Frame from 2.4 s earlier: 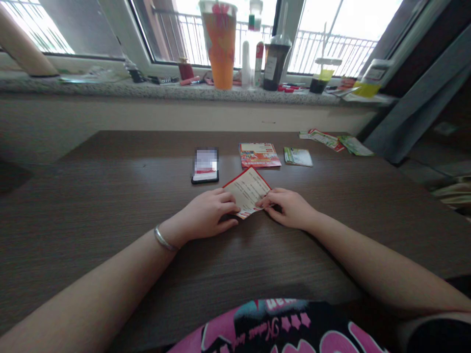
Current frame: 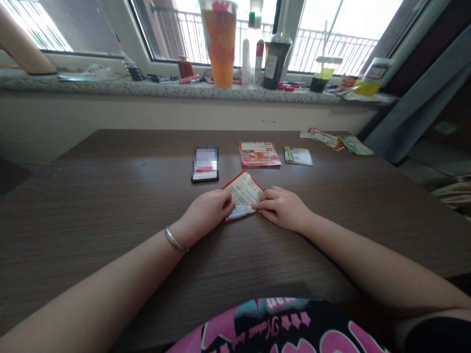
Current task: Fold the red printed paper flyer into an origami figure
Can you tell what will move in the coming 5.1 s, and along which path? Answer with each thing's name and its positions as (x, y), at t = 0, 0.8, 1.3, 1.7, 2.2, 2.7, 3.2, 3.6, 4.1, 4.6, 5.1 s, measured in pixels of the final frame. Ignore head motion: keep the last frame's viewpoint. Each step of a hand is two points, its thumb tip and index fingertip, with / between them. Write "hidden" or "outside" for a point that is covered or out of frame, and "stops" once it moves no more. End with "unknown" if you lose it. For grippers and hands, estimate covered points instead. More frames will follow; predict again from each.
left hand: (234, 204)/(227, 208) (239, 209)/(243, 206) (239, 212)/(244, 205) (236, 210)/(240, 205) (237, 211)/(243, 201) (243, 219)/(245, 202) (243, 218)/(251, 202) (246, 219)/(254, 205) stops
right hand: (260, 211)/(253, 209) (263, 206)/(256, 204) (262, 206)/(255, 204) (262, 205)/(255, 204) (263, 205)/(257, 206) (264, 205)/(259, 205) (264, 205)/(261, 206) (264, 204)/(262, 206) (263, 208)/(255, 206) (263, 208)/(257, 208) (271, 204)/(267, 207)

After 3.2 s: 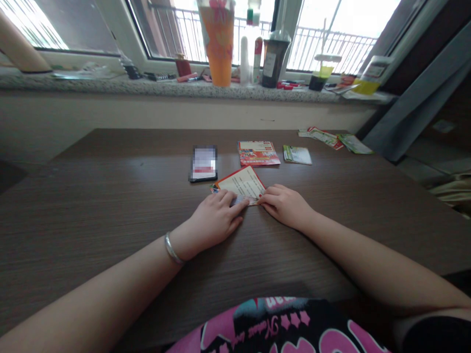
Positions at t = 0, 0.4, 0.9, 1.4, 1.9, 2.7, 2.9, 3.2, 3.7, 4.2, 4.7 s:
left hand: (242, 217)/(250, 201) (245, 219)/(252, 204) (245, 219)/(253, 205) (246, 217)/(253, 205) (244, 219)/(252, 206) (244, 220)/(252, 206) (243, 220)/(251, 206) (244, 220)/(252, 206) (247, 217)/(255, 204) (237, 217)/(244, 207) (216, 214)/(232, 209)
right hand: (263, 204)/(260, 205) (263, 203)/(260, 206) (262, 207)/(253, 205) (262, 207)/(256, 207) (269, 203)/(266, 206) (281, 202)/(277, 207) (284, 200)/(280, 204) (269, 206)/(260, 204) (263, 209)/(257, 208) stops

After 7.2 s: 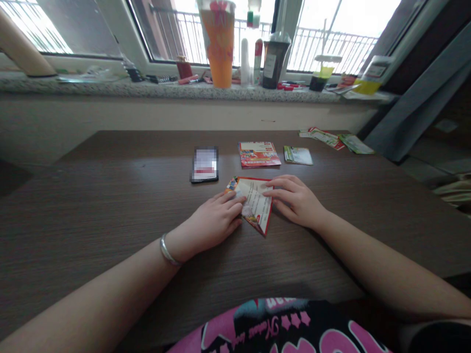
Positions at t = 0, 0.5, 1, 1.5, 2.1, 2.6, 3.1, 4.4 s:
red printed paper flyer: (254, 202) (250, 208) (255, 205) (266, 201) (268, 198) (269, 196) (269, 195) (270, 193)
left hand: (242, 220)/(243, 213) (240, 213)/(245, 210) (245, 223)/(253, 206) (246, 230)/(256, 209) (248, 242)/(260, 211) (251, 243)/(264, 213) (251, 242)/(266, 213) (248, 237)/(263, 217)
right hand: (275, 202)/(263, 196) (267, 221)/(259, 212) (265, 221)/(260, 219) (266, 210)/(271, 211) (270, 202)/(273, 203) (274, 197)/(277, 200) (276, 198)/(278, 198) (263, 206)/(267, 205)

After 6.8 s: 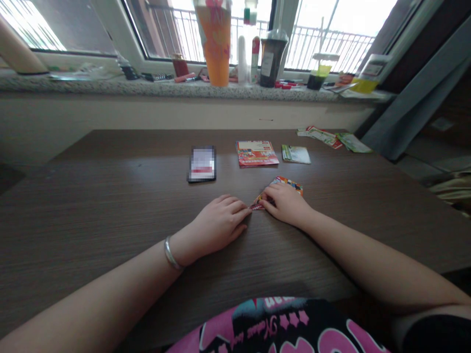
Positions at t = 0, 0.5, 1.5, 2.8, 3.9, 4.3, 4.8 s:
red printed paper flyer: (276, 190) (276, 190) (261, 192) (251, 185) (244, 197) stops
left hand: (246, 226)/(253, 214) (248, 224)/(252, 213) (246, 229)/(256, 212) (243, 230)/(253, 212) (239, 228)/(250, 228) (239, 228)/(250, 227) (246, 228)/(250, 208)
right hand: (261, 202)/(267, 204) (261, 202)/(267, 203) (258, 205)/(260, 199) (262, 205)/(253, 207) (265, 196)/(256, 196) (266, 192)/(259, 186) (262, 198)/(259, 186)

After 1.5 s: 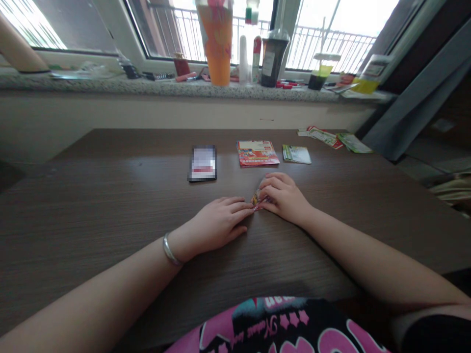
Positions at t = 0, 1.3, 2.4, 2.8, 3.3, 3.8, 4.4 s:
red printed paper flyer: (262, 191) (252, 185) (244, 196) (244, 197) (245, 194) (248, 200) (250, 205)
left hand: (247, 228)/(257, 212) (244, 229)/(254, 211) (240, 228)/(251, 228) (240, 227)/(251, 227) (247, 227)/(250, 208) (248, 232)/(247, 199) (245, 221)/(252, 208)
right hand: (258, 205)/(261, 199) (263, 205)/(253, 206) (265, 196)/(257, 196) (267, 191)/(260, 185) (263, 198)/(260, 185) (260, 202)/(256, 182) (261, 198)/(257, 188)

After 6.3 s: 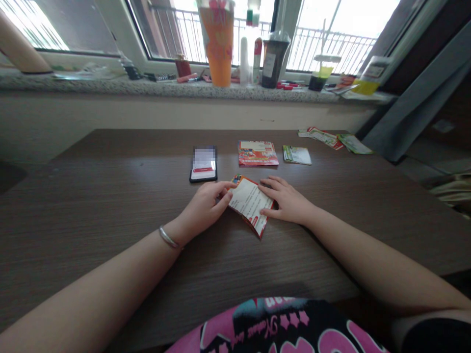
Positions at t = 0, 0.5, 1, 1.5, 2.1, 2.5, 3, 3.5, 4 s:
red printed paper flyer: (250, 203) (250, 202) (250, 203) (250, 203) (250, 203) (250, 205) (249, 205) (247, 194) (247, 190)
left hand: (231, 194)/(236, 188) (238, 214)/(249, 209) (236, 213)/(237, 210) (237, 212)/(240, 200) (234, 209)/(237, 195) (235, 213)/(248, 209) (242, 224)/(247, 211) (238, 216)/(240, 202) (234, 199)/(227, 181)
right hand: (260, 213)/(257, 186) (261, 211)/(260, 187) (263, 212)/(263, 186) (265, 209)/(264, 180) (265, 214)/(260, 186) (267, 214)/(261, 195) (266, 218)/(266, 211) (266, 206)/(266, 208) (261, 198)/(267, 185)

